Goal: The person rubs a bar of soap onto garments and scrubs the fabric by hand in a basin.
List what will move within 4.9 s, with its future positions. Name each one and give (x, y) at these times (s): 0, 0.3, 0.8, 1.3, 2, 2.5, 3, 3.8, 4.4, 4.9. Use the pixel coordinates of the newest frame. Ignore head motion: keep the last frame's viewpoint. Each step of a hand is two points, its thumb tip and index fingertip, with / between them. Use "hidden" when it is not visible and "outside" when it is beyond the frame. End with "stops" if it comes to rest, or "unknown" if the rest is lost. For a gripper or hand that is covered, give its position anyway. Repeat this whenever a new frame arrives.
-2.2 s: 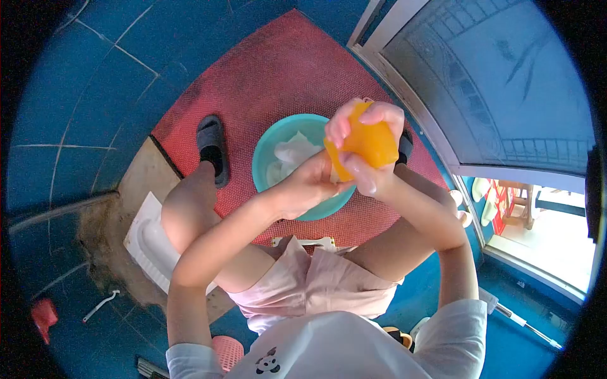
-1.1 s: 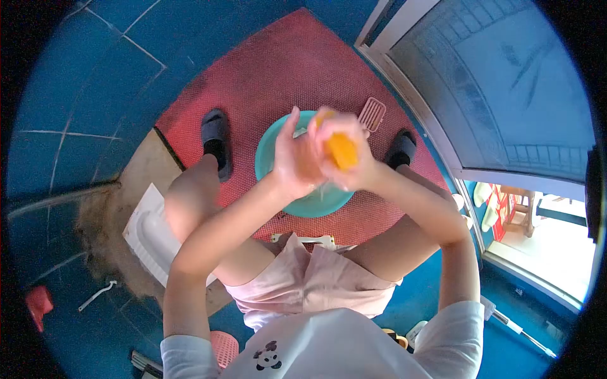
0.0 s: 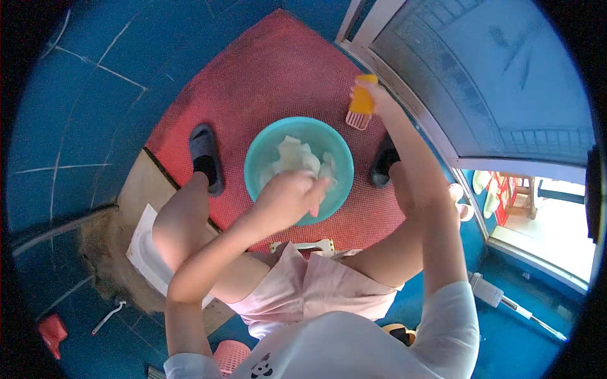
yellow soap bar: (363, 95) (364, 116) (359, 113) stops
white strapped undergarment: (302, 171) (296, 153) (298, 145) (297, 152) (316, 176) (308, 183) (302, 192) (299, 192) (320, 175) (308, 187)
left hand: (326, 182)/(309, 205) (291, 205)/(292, 196) (287, 215)/(294, 193) (305, 195)/(304, 194) (268, 157)/(266, 176) (304, 144)/(312, 155) (292, 139)/(302, 147) (299, 135)/(298, 143) (277, 110)/(257, 142) (296, 132)/(293, 143)
right hand: (355, 82)/(354, 81) (355, 104)/(362, 101) (356, 109)/(369, 103) (338, 102)/(340, 94) (323, 146)/(324, 154) (288, 147)/(303, 159) (280, 163)/(288, 165) (282, 168)/(305, 177) (326, 112)/(338, 138) (286, 137)/(294, 148)

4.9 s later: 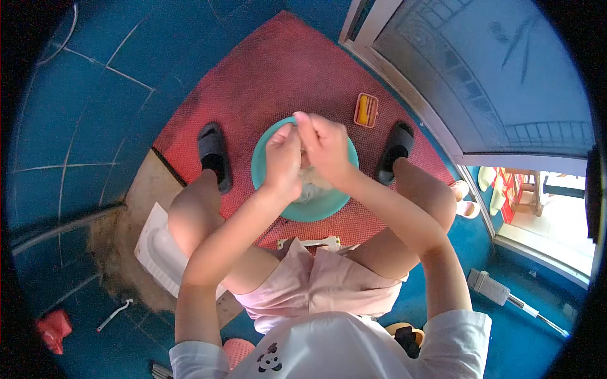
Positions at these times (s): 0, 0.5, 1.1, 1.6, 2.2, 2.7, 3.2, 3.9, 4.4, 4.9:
white strapped undergarment: (312, 178) (305, 182) (302, 190) (304, 191) (303, 190) (303, 165) (313, 165) (328, 165) (310, 160) (306, 144)
left hand: (301, 125)/(298, 135) (277, 128)/(288, 129) (291, 123)/(290, 128) (295, 131)/(294, 135) (298, 127)/(297, 131) (268, 100)/(254, 115) (285, 113)/(274, 116) (332, 196)/(327, 184) (323, 174)/(325, 154) (324, 172)/(322, 139)
right hand: (290, 129)/(298, 140) (274, 138)/(280, 143) (277, 151)/(290, 157) (280, 158)/(296, 165) (283, 146)/(291, 153) (308, 160)/(315, 157) (321, 141)/(318, 143) (327, 121)/(327, 122) (337, 122)/(329, 122) (324, 129)/(314, 134)

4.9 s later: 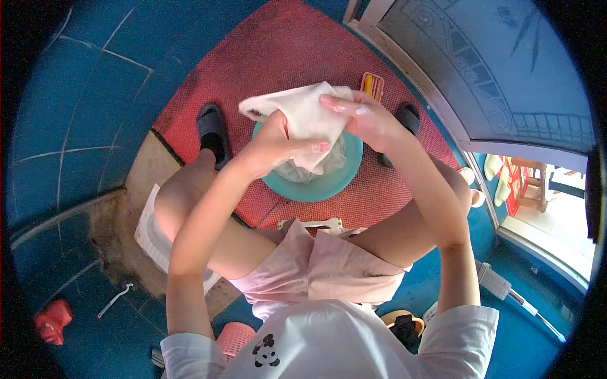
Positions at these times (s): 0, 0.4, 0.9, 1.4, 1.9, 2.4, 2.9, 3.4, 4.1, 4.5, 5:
yellow soap bar: (368, 85) (368, 85) (368, 85) (368, 85) (368, 85) (368, 85) (368, 85) (369, 86) (373, 98) (383, 38) (360, 23)
white strapped undergarment: (305, 115) (312, 108) (307, 123) (308, 111) (310, 113) (301, 103) (300, 109) (289, 93) (290, 102) (301, 112) (307, 117)
left hand: (325, 143)/(323, 110) (314, 122)/(318, 109) (295, 94)/(324, 101) (276, 92)/(315, 73) (290, 103)/(316, 73) (283, 99)/(304, 62) (278, 119)/(307, 74) (280, 101)/(287, 73) (290, 110)/(299, 83) (275, 87)/(308, 91) (308, 122)/(323, 98)
right hand: (325, 99)/(314, 105) (340, 113)/(319, 93) (324, 127)/(306, 113) (328, 103)/(318, 111) (330, 128)/(322, 127) (338, 139)/(326, 129) (353, 121)/(346, 124) (368, 86)/(375, 85) (377, 99)/(377, 100) (389, 41)/(381, 33) (369, 3)/(333, 0)

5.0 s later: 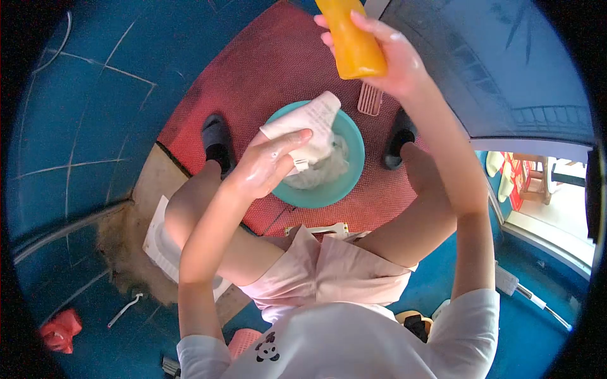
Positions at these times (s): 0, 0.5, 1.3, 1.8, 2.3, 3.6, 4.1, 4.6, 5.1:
yellow soap bar: (353, 36) (379, 89) (352, 100) (353, 117) (376, 90) (361, 104) (352, 110) (356, 125) (355, 129)
white strapped undergarment: (307, 130) (322, 142) (312, 136) (314, 157) (308, 123) (316, 137) (320, 150) (308, 148) (303, 138)
left hand: (308, 134)/(322, 110) (322, 163)/(336, 130) (306, 147)/(324, 120) (298, 127)/(331, 130) (305, 117)/(328, 102) (318, 161)/(334, 122) (327, 175)/(342, 135) (331, 169)/(344, 125) (322, 165)/(342, 122)
right hand: (360, 16)/(326, 14) (393, 66)/(346, 45) (353, 77)/(315, 68) (362, 102)/(315, 90) (375, 77)/(342, 56) (340, 109)/(352, 57) (331, 125)/(343, 91) (336, 113)/(361, 72) (330, 121)/(346, 88)

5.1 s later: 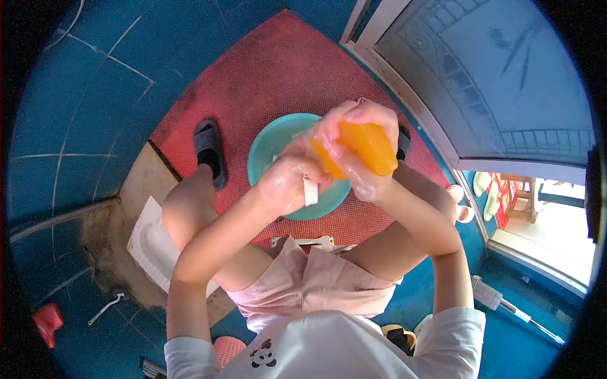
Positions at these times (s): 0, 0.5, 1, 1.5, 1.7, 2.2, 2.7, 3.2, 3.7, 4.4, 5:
yellow soap bar: (358, 148) (357, 146) (349, 135) (337, 157) (340, 142) (344, 150) (365, 135) (360, 142) (368, 151) (360, 165) (383, 122)
white strapped undergarment: (303, 152) (311, 164) (318, 173) (290, 160) (294, 159) (299, 158) (306, 140) (309, 152) (325, 166) (289, 141) (279, 123)
left hand: (320, 179)/(341, 138) (318, 192)/(338, 153) (322, 193)/(341, 156) (295, 187)/(327, 145) (299, 186)/(322, 141) (304, 189)/(328, 144) (292, 187)/(314, 128) (282, 128)/(317, 133) (306, 190)/(328, 175) (269, 111)/(296, 101) (275, 141)/(293, 116)
right hand: (332, 138)/(352, 108) (330, 142)/(352, 110) (328, 132)/(350, 101) (312, 148)/(334, 114) (312, 137)/(335, 104) (326, 135)/(344, 91) (355, 134)/(337, 102) (350, 148)/(332, 105) (359, 165)/(340, 113) (346, 189)/(329, 148) (364, 117)/(365, 88)

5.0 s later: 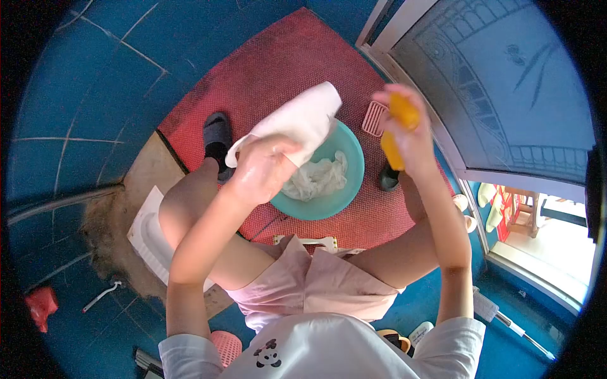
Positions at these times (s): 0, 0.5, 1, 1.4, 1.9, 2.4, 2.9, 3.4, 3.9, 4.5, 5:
yellow soap bar: (399, 129) (390, 168) (381, 185) (364, 198) (349, 206) (359, 193) (377, 170) (344, 211) (368, 175) (353, 200) (415, 138)
white strapped undergarment: (297, 122) (339, 181) (325, 181) (332, 140) (332, 149) (321, 171) (329, 172) (340, 155) (325, 175) (338, 143) (346, 151)
left hand: (292, 139)/(311, 116) (335, 196)/(360, 178) (319, 141)/(357, 143) (305, 125)/(347, 131) (306, 141)/(341, 140) (315, 142)/(351, 147) (317, 139)/(348, 143) (316, 144)/(345, 150) (316, 144)/(344, 142) (322, 143)/(346, 146) (344, 153)/(369, 137)
right hand: (381, 123)/(384, 94) (367, 160)/(387, 138) (349, 192)/(362, 173) (337, 205)/(348, 182) (321, 200)/(324, 183) (329, 193)/(335, 170) (347, 185)/(363, 155) (320, 204)/(326, 187) (332, 178)/(342, 157) (326, 203)/(338, 182) (410, 139)/(440, 111)

